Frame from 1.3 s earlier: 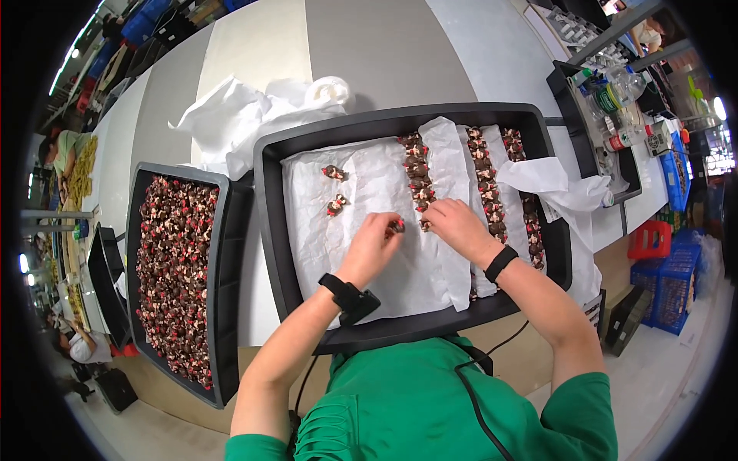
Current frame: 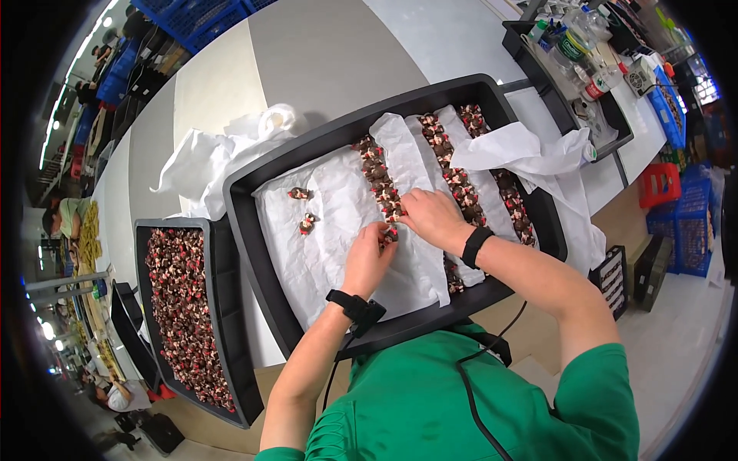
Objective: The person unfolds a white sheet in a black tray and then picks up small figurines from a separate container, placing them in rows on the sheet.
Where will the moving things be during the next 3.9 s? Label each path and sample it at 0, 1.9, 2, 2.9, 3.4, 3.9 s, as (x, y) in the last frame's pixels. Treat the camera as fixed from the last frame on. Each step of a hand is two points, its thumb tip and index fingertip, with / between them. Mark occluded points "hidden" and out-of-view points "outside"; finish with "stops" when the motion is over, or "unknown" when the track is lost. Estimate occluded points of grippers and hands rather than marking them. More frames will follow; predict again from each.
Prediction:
small brown and red figurine: (307, 224) (326, 224) (339, 226) (402, 239) stops
left hand: (393, 245)/(386, 228) (333, 236)/(325, 223) (345, 237)/(338, 225) (410, 241)/(416, 245) (404, 245)/(414, 256) (298, 201)/(297, 192)
right hand: (403, 221)/(410, 208) (412, 226)/(416, 214) (413, 227)/(417, 214) (414, 224)/(417, 216) (417, 241)/(412, 231) (415, 238)/(412, 228)

